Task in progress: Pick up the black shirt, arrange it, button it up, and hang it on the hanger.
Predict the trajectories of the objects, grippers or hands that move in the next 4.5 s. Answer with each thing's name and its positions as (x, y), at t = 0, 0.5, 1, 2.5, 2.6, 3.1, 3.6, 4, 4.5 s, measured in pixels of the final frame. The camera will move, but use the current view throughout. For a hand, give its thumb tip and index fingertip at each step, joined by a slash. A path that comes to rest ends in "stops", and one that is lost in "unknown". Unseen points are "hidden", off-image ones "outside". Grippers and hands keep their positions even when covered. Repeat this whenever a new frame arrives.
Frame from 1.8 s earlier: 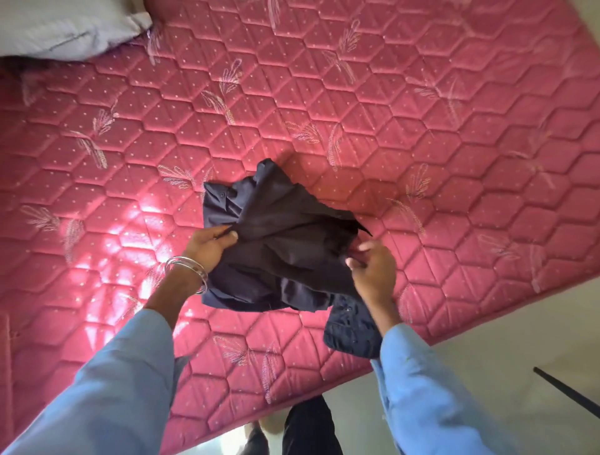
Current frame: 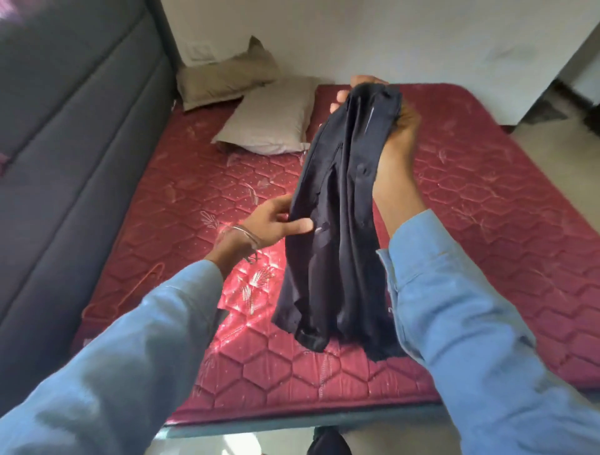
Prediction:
black button-up shirt: (339, 230) (300, 258) (287, 238) (299, 306) (305, 289) (309, 265) (304, 274) (304, 268) (307, 273)
left hand: (311, 225)/(310, 206) (272, 112)/(269, 110) (252, 109)/(243, 67) (227, 188)/(241, 186) (243, 175)/(254, 169) (298, 252)/(298, 247) (274, 341)/(257, 339) (254, 314)/(246, 317) (324, 369)/(327, 366)

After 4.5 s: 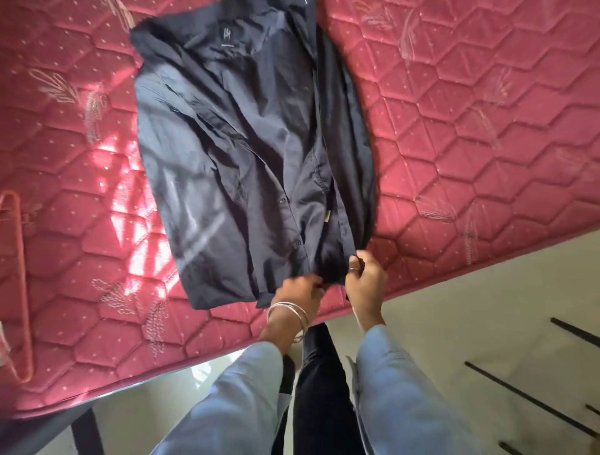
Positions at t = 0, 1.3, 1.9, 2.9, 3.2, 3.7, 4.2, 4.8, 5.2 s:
black button-up shirt: (262, 155) (260, 159) (259, 161) (261, 159) (262, 157) (263, 157) (263, 161) (263, 160) (260, 168)
left hand: (319, 291)/(321, 282) (299, 240)/(303, 241) (299, 243)/(302, 243) (293, 238)/(291, 236) (297, 239)/(300, 239) (308, 235)/(307, 234) (305, 239)/(304, 230) (283, 295)/(259, 274) (246, 257)/(243, 260)
right hand: (355, 258)/(354, 254) (310, 245)/(309, 238) (311, 245)/(307, 241) (308, 243)/(307, 240) (310, 242)/(308, 238) (307, 243)/(313, 244) (315, 237)/(312, 242) (361, 292)/(361, 265) (347, 269)/(343, 249)

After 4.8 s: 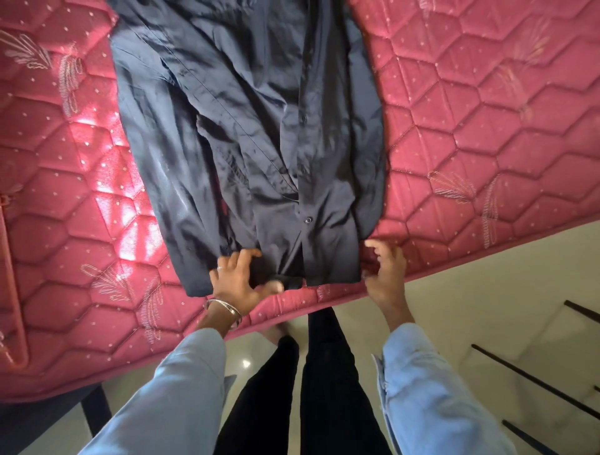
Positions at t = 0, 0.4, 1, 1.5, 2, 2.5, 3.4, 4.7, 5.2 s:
black button-up shirt: (258, 131) (254, 138) (256, 142) (246, 155) (268, 187) (264, 182) (265, 168) stops
left hand: (282, 281)/(257, 258) (240, 241)/(239, 243) (193, 248)/(166, 207) (79, 231)/(87, 210) (197, 330)/(179, 297) (244, 330)/(253, 331) (267, 246)/(265, 246) (278, 239)/(274, 241) (273, 239)/(271, 236)
right hand: (367, 277)/(368, 248) (352, 253)/(348, 231) (409, 235)/(411, 218) (411, 221)/(430, 212) (357, 312)/(367, 278) (298, 313)/(289, 307) (287, 249)/(289, 245) (277, 250)/(278, 246) (273, 248)/(278, 246)

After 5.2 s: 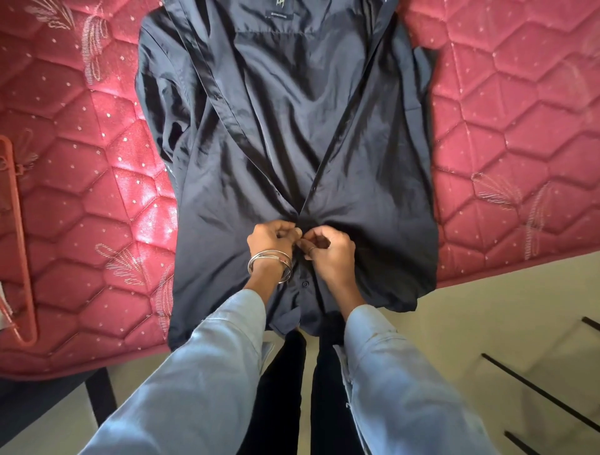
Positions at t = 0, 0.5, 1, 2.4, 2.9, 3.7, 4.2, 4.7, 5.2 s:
left hand: (300, 233)/(299, 229) (296, 233)/(293, 224) (301, 236)/(299, 220) (302, 231)/(294, 216) (303, 234)/(304, 215) (200, 248)/(190, 255) (302, 192)/(301, 185) (297, 195)/(302, 195) (299, 194)/(304, 192)
right hand: (299, 242)/(306, 241) (309, 239)/(304, 240) (309, 235)/(309, 235) (310, 242)/(313, 233) (311, 237)/(316, 236) (358, 229)/(368, 221) (317, 192)/(332, 184) (311, 196)/(313, 194) (314, 196)/(311, 186)

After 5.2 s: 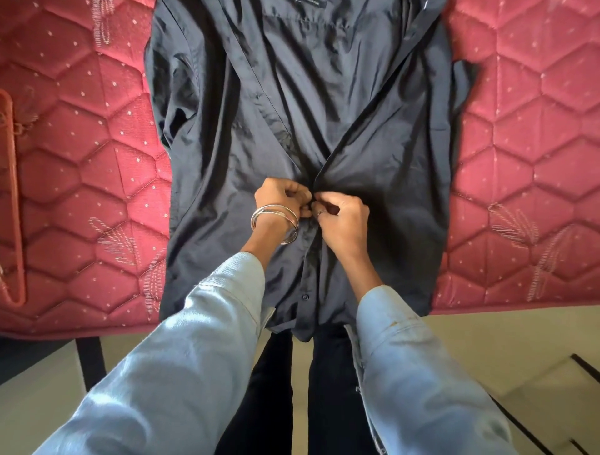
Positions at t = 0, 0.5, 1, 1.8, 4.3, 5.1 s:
left hand: (303, 199)/(308, 198) (304, 200)/(309, 199) (307, 198)/(304, 185) (304, 194)/(302, 183) (305, 183)/(306, 180) (306, 185)/(293, 155)
right hand: (318, 204)/(317, 193) (319, 205)/(318, 197) (319, 207)/(319, 196) (325, 197)/(317, 196) (315, 187)/(314, 189) (314, 197)/(316, 196)

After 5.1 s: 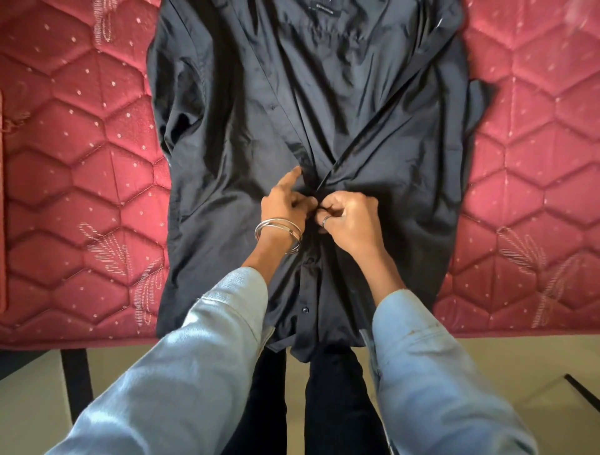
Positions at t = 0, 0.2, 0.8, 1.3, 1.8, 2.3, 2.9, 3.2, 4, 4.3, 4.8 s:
black button-up shirt: (312, 169) (313, 168) (314, 160) (318, 158) (316, 150) stops
left hand: (311, 200)/(298, 168) (308, 199)/(293, 166) (314, 151)/(319, 144) (327, 150)/(322, 148) (322, 148)/(324, 153) (322, 150)/(324, 155) (318, 148)/(321, 152) (318, 147)/(322, 153) (331, 147)/(328, 146) (318, 156)/(326, 150) (328, 157)/(325, 145)
right hand: (319, 213)/(321, 212) (319, 213)/(322, 212) (325, 145)/(339, 162) (344, 165)/(347, 159) (333, 155)/(335, 147) (338, 154)/(339, 145) (333, 154)/(332, 148) (326, 157)/(329, 151) (332, 162)/(331, 153) (334, 159)/(333, 152) (344, 158)/(350, 152)

